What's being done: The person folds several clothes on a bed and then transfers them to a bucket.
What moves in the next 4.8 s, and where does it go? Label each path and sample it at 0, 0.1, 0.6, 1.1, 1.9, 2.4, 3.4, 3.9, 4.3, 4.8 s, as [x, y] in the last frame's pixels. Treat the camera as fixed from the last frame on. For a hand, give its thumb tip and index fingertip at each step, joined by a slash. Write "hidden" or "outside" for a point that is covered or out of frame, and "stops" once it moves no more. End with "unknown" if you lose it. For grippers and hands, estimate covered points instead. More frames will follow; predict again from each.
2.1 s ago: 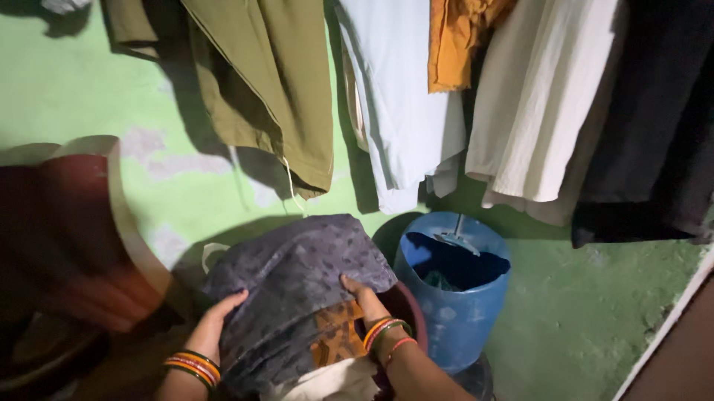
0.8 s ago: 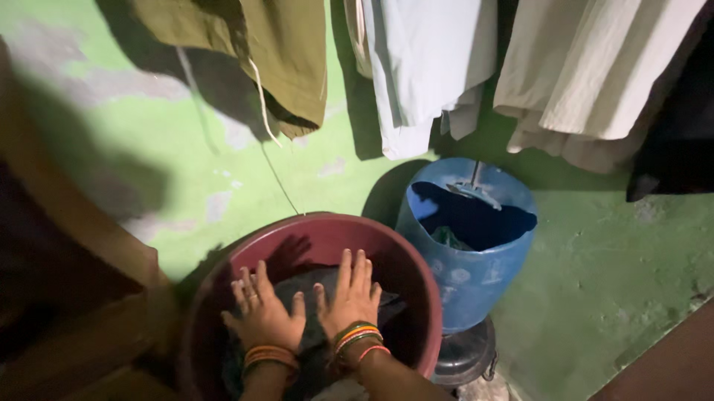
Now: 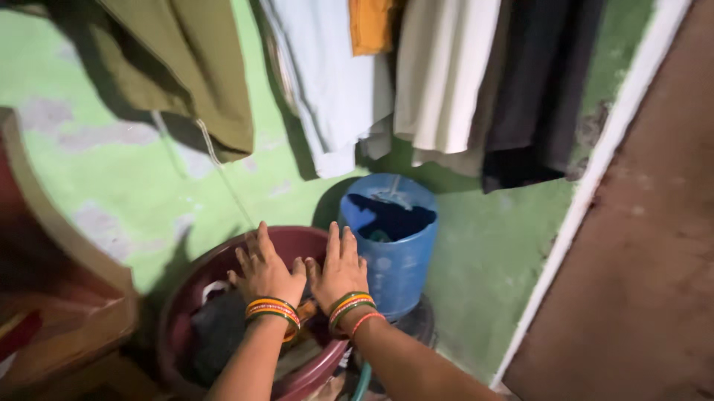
left hand: [300, 262]/[260, 225] [314, 271]/[272, 229] outside outside unknown
right hand: [308, 260]/[338, 221] [324, 273]/[357, 232] outside unknown

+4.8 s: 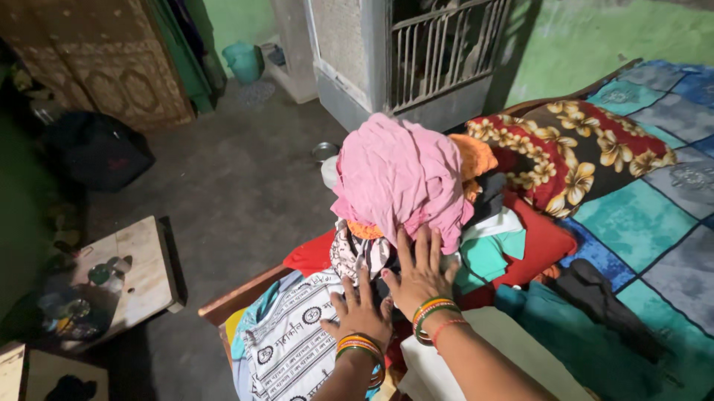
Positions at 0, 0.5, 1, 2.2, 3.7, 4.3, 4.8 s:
pink and orange clothes bundle: [399, 182] [395, 183] [401, 188] [408, 195] [421, 206] [438, 207] [443, 210]
left hand: [388, 301]/[362, 269] [386, 229]/[362, 207] [351, 171]/[329, 155] [406, 199]/[370, 174] [368, 227]/[348, 238] [368, 213]/[381, 214] [374, 200]/[388, 204]
right hand: [386, 272]/[402, 225] [414, 188]/[425, 160] [446, 160]/[452, 156] [452, 177]/[500, 192] [375, 203]/[410, 166] [414, 205]/[456, 160] [446, 193]/[450, 177]

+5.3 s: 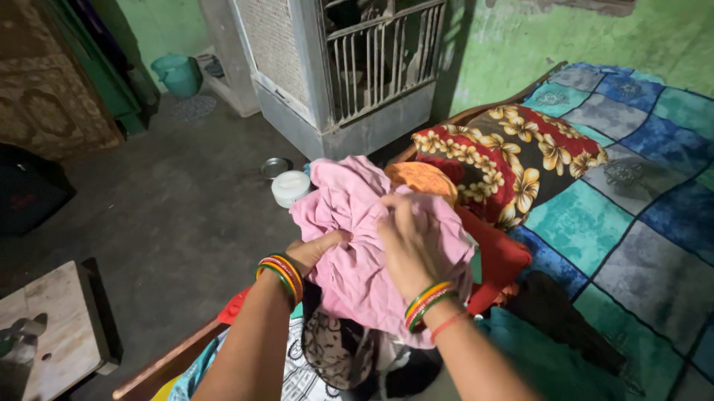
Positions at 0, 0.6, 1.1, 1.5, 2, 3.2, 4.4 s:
pink and orange clothes bundle: [374, 251] [335, 291] [356, 285] [320, 306] [293, 352] [321, 349] [306, 360]
left hand: [345, 235]/[334, 247] [299, 316]/[316, 312] [328, 261]/[335, 281] [272, 295]/[300, 288] [245, 335]/[272, 336] [279, 293]/[252, 282] [261, 327]/[269, 308]
right hand: [377, 228]/[379, 209] [355, 252]/[410, 224] [377, 243]/[386, 231] [335, 267]/[348, 230] [296, 313]/[338, 271] [289, 313]/[302, 270] [314, 324]/[323, 269]

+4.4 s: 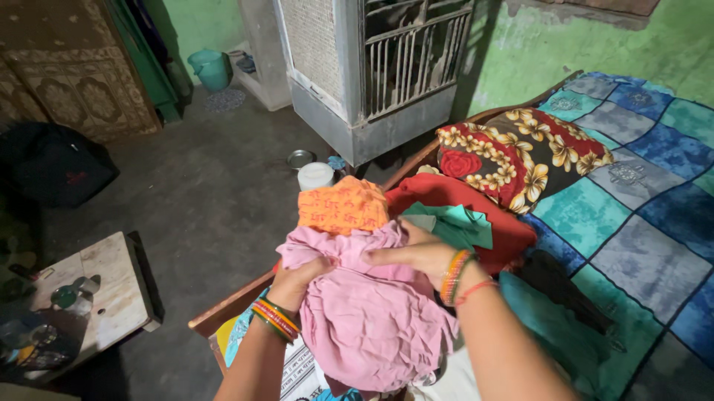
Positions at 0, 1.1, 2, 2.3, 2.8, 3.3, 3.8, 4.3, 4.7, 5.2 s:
pink and orange clothes bundle: [363, 290] [282, 258] outside hidden hidden hidden hidden hidden hidden hidden
left hand: [328, 264]/[333, 252] [94, 252]/[180, 226] unknown
right hand: [374, 258]/[375, 224] [318, 217]/[311, 212] outside unknown

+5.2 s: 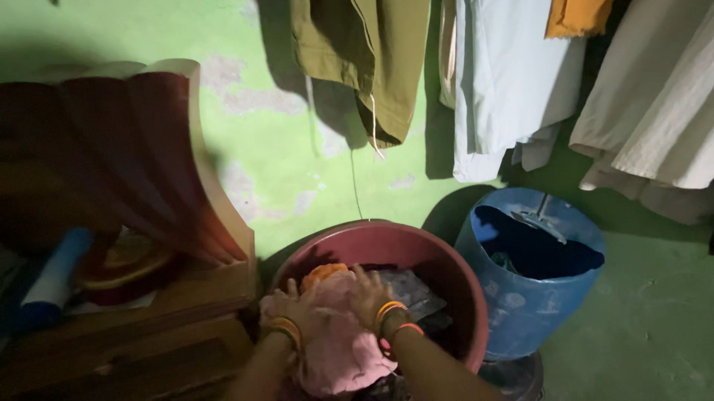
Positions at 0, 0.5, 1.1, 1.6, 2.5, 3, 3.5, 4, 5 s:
pink and orange clothes bundle: [335, 329] [330, 307] [333, 311] [333, 311] hidden hidden hidden hidden hidden
left hand: [317, 295]/[305, 281] [328, 317]/[323, 293] [338, 295]/[332, 264] [373, 327]/[361, 287] unknown
right hand: [349, 294]/[357, 268] [336, 321]/[338, 292] [346, 300]/[352, 271] [385, 340]/[399, 299] unknown

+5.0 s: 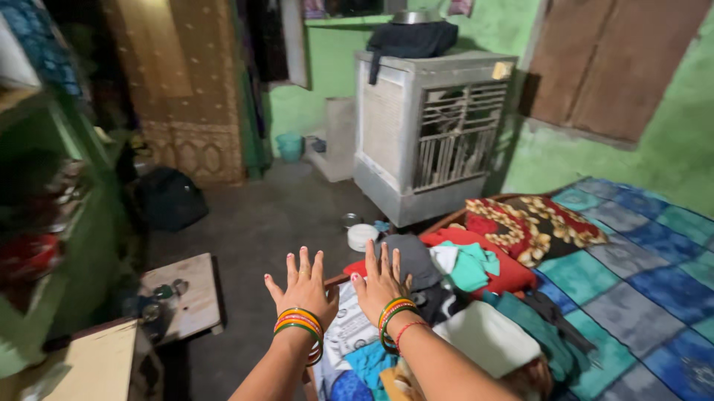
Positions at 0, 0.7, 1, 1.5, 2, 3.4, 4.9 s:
stack of clothes with folded white top: [485, 340] [485, 340] [485, 340] [485, 340] [485, 340] [481, 346] [415, 255]
left hand: [335, 290]/[317, 252] [419, 297]/[407, 263] [449, 331]/[436, 297] [473, 344]/[461, 321] [470, 354]/[463, 332] [461, 348]/[464, 337] [398, 237]/[379, 245]
right hand: [354, 278]/[371, 241] [441, 283]/[456, 255] [466, 314]/[482, 289] [479, 333]/[493, 312] [484, 341]/[496, 327] [493, 319]/[531, 313] [428, 233]/[437, 229]

